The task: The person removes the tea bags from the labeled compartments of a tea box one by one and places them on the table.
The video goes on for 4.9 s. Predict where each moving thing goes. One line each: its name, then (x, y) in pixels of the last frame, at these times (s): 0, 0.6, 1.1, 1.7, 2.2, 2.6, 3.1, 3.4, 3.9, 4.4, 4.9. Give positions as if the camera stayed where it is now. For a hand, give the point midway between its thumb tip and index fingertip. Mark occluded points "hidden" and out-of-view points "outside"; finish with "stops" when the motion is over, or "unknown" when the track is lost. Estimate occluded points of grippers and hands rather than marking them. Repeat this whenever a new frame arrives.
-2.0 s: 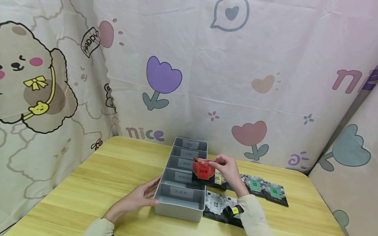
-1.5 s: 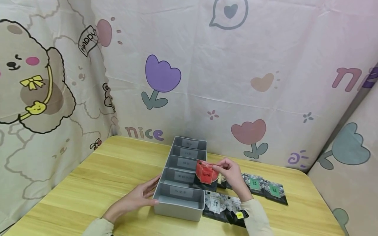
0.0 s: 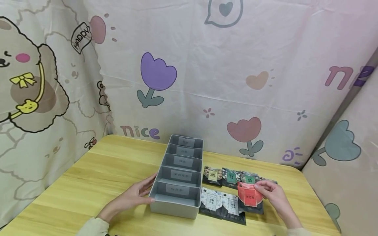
red tea bag: (250, 198) (260, 210) (258, 211) (256, 213) stops
right hand: (253, 188) (261, 198) (259, 199) (259, 199) (260, 196) (249, 189) (234, 181) (223, 171) (208, 148) (191, 144) (188, 147)

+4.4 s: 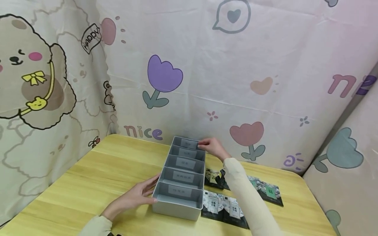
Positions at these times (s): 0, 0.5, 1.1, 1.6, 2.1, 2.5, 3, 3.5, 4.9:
red tea bag: hidden hidden hidden hidden hidden (188, 148) (189, 145) (192, 147) (216, 182)
right hand: (194, 146) (191, 149) (189, 153) (189, 153) (188, 152) (188, 151) (191, 144) (195, 141) (219, 173)

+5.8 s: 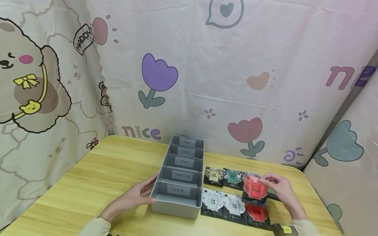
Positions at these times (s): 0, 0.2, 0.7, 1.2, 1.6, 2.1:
red tea bag: (255, 191) (269, 193) (283, 207) (286, 214) (284, 216) (281, 218)
right hand: (258, 181) (272, 183) (285, 197) (287, 202) (283, 203) (284, 199)

